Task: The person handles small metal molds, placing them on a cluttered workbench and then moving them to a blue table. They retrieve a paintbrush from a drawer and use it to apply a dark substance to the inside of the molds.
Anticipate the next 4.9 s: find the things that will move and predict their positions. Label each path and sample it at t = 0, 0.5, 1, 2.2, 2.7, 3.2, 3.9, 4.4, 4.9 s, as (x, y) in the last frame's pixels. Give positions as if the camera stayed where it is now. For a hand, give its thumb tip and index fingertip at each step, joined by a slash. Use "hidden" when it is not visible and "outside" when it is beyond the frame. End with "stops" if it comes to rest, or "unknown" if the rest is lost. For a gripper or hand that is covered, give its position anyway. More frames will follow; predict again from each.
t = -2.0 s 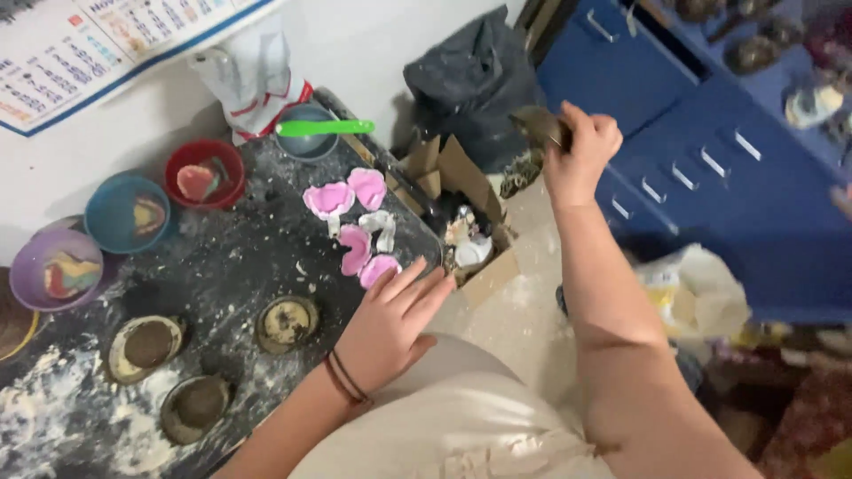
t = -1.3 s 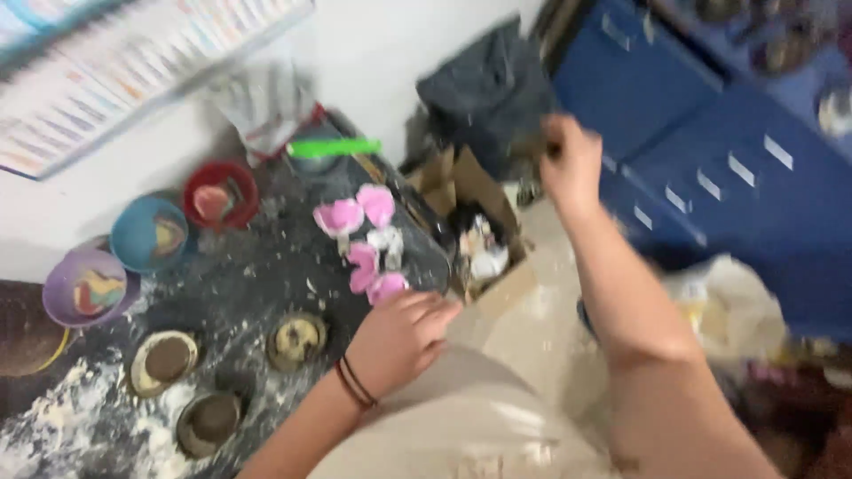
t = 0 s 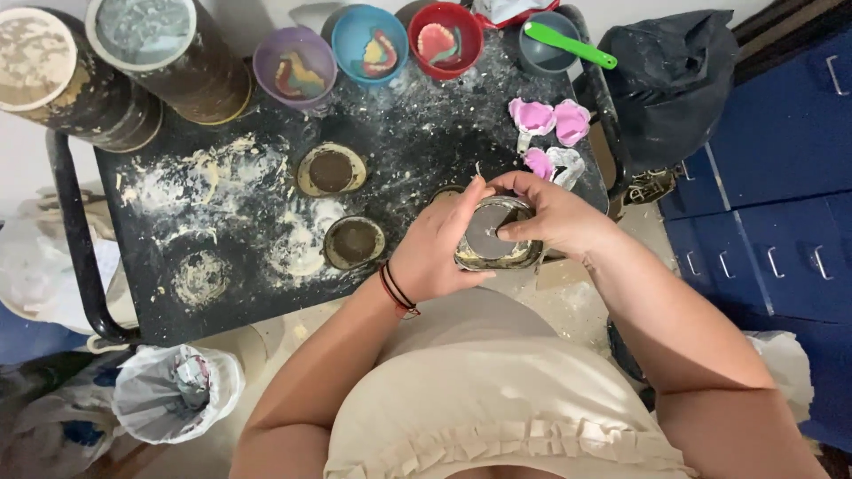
brass dental flask mold: (498, 233) (456, 244) (428, 143) hidden hidden hidden hidden hidden hidden
left hand: (494, 266)/(478, 174) (467, 280)/(433, 184) (358, 314)/(349, 273) outside outside outside outside outside outside
right hand: (495, 236)/(485, 193) (480, 293)/(450, 202) (444, 174)/(427, 102) (254, 370)/(300, 356) outside outside outside outside outside

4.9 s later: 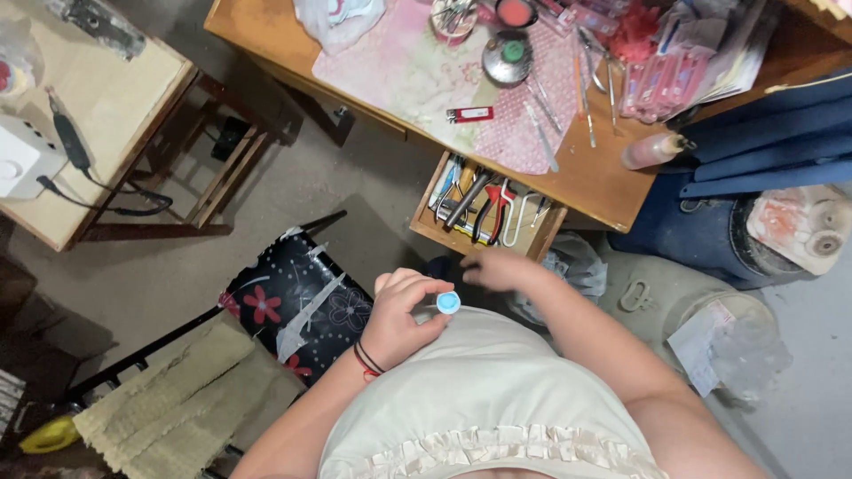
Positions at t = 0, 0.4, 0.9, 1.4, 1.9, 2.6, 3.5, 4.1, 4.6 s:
small bottle with light blue top: (449, 302) (435, 307) (431, 302) (434, 304) (445, 305) (462, 325) (465, 345) (470, 341) (482, 345)
blue-handled paintbrush: hidden hidden hidden hidden hidden hidden hidden (523, 210) (589, 278)
wooden tool drawer: (487, 213) (486, 211) (486, 211) (486, 211) (485, 216) (471, 231) (471, 231) (471, 231) (469, 223)
dark metal pliers: (466, 202) (455, 206) (465, 210) (476, 215) (488, 221) stops
red and black pliers: (495, 208) (495, 208) (490, 198) (487, 216) (485, 236) stops
left hand: (446, 315)/(450, 289) (435, 320)/(438, 294) (431, 313)/(434, 288) (432, 316)/(437, 291) (443, 315)/(448, 292) (459, 336)/(463, 314) (463, 355)/(468, 332) (470, 350)/(473, 327) (482, 353)/(480, 328)
right hand: (466, 277)/(467, 268) (441, 227)/(452, 222) (460, 238)/(463, 224) (485, 214)/(490, 204) (479, 273)/(481, 257) (513, 229)/(516, 227) (524, 205)/(519, 203) (511, 219)/(525, 215) (455, 318)/(448, 295)

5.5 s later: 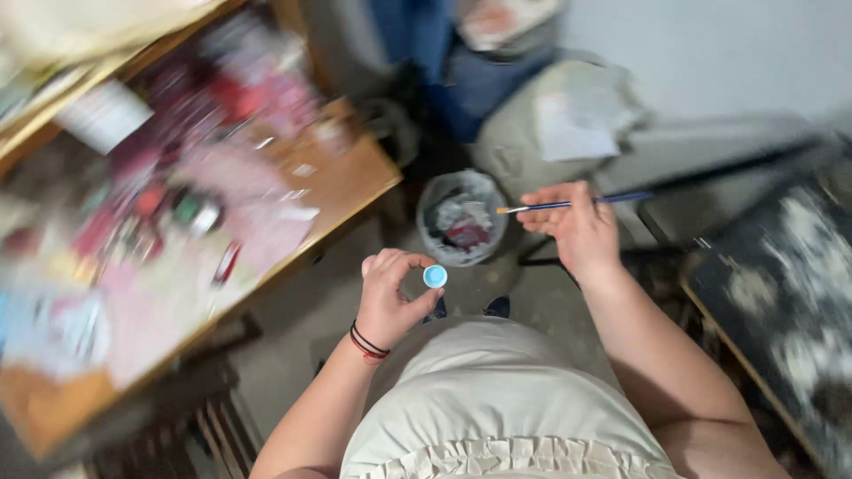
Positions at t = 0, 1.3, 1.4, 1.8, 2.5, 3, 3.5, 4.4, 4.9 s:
brass dental flask mold: hidden outside outside outside outside outside outside outside (843, 357)
small bottle with light blue top: (434, 277) (809, 333) (814, 335) (821, 337) stops
blue-handled paintbrush: (566, 204) outside outside outside outside (839, 389) (846, 384) outside outside
left hand: (440, 291)/(429, 269) (785, 334)/(804, 314) (785, 336)/(811, 311) (784, 395)/(801, 365) (836, 264)/outside outside outside outside outside
right hand: (581, 183)/(540, 194) outside outside (824, 426)/outside outside (841, 364)/(829, 357) (849, 361)/(835, 358) outside outside

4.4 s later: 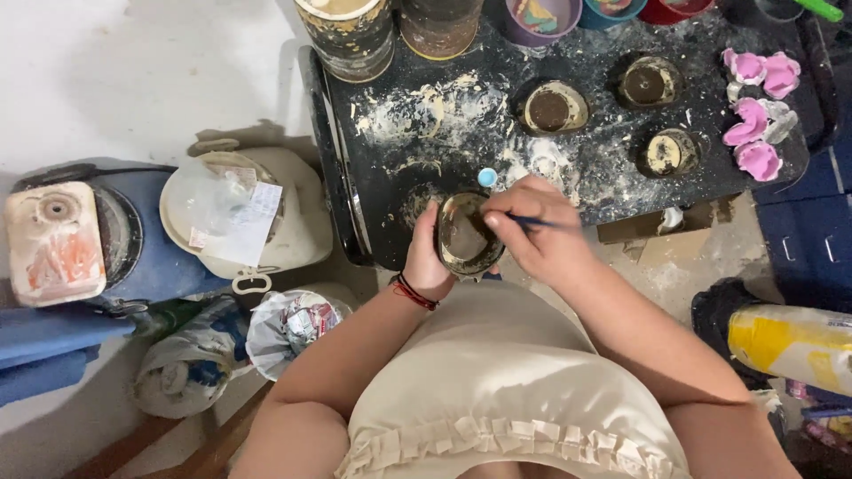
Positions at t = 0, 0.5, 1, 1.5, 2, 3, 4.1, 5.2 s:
brass dental flask mold: (467, 234) (473, 235) (473, 230) (449, 220) (450, 224) (467, 226) (478, 237) (478, 229)
blue-handled paintbrush: (524, 220) (553, 246) (560, 253) (543, 200) (529, 193) (540, 248) (538, 249) (563, 245)
left hand: (437, 199)/(485, 198) (446, 202)/(488, 202) (437, 204)/(462, 203) (425, 191)/(451, 192) (423, 195)/(448, 197) (435, 202)/(461, 186) (454, 200)/(490, 207) (454, 194)/(482, 192)
right hand: (488, 212)/(483, 212) (510, 239)/(505, 251) (513, 255)/(509, 261) (522, 193)/(516, 188) (504, 185)/(504, 182) (501, 248)/(504, 263) (490, 247)/(480, 252) (522, 234)/(515, 235)

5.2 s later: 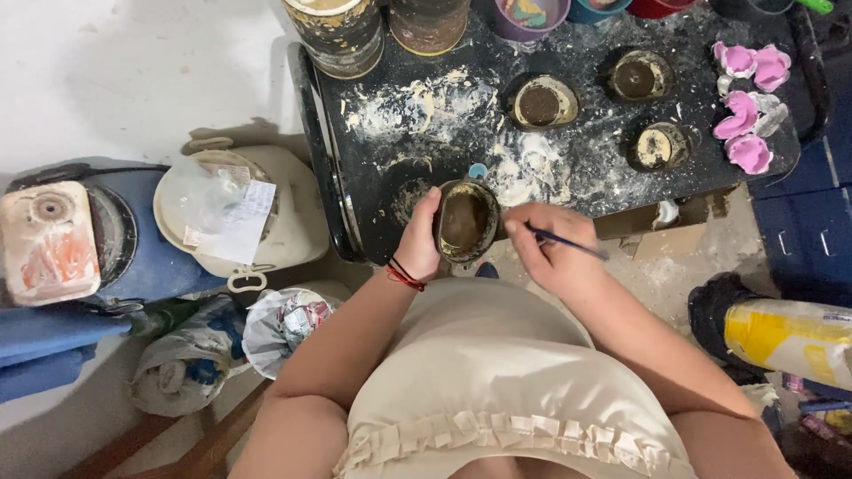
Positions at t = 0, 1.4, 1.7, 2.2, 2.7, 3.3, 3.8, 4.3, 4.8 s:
brass dental flask mold: (466, 221) (442, 198) (447, 199) (447, 200) (450, 206) (452, 228) (444, 204) (450, 208) (454, 208)
blue-handled paintbrush: (549, 236) (532, 210) (520, 214) (530, 201) (512, 195) (504, 221) (518, 180) (520, 198) (521, 207)
left hand: (442, 187)/(470, 185) (456, 231)/(425, 160) (465, 235)/(431, 160) (475, 239)/(432, 159) (480, 230)/(433, 169) (437, 234)/(464, 193) (443, 241)/(425, 171) (450, 236)/(431, 174) (456, 237)/(437, 170)
right hand: (508, 224)/(502, 226) (489, 199)/(480, 197) (484, 198)/(477, 201) (496, 189)/(488, 196) (463, 243)/(475, 176) (473, 274)/(466, 215) (498, 176)/(494, 175) (483, 192)/(473, 189) (486, 200)/(485, 213)

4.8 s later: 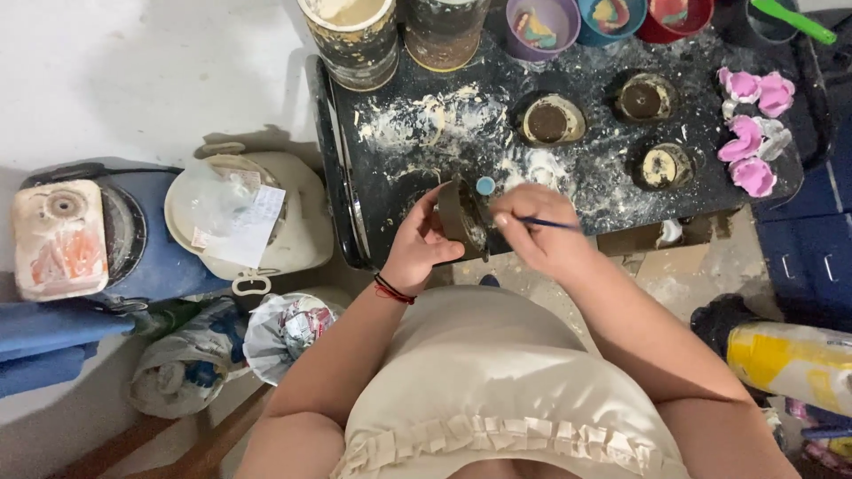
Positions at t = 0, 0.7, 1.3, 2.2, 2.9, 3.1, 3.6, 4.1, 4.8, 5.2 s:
blue-handled paintbrush: (530, 221) (549, 235) (560, 226) (530, 204) (529, 190) (538, 204) (529, 227) (536, 220) (529, 243) (552, 235)
left hand: (464, 248)/(448, 182) (481, 261)/(455, 177) (478, 263)/(446, 187) (424, 217)/(454, 208) (436, 217)/(449, 202) (434, 213)/(451, 203) (438, 213)/(451, 203) (445, 216)/(453, 197) (457, 234)/(444, 178) (460, 243)/(438, 181)
right hand: (496, 213)/(494, 225) (512, 226)/(511, 236) (523, 219)/(513, 229) (495, 233)/(492, 198) (508, 187)/(502, 184) (512, 203)/(500, 199) (496, 226)/(499, 234) (501, 217)/(499, 227) (493, 238)/(494, 247) (520, 224)/(511, 227)

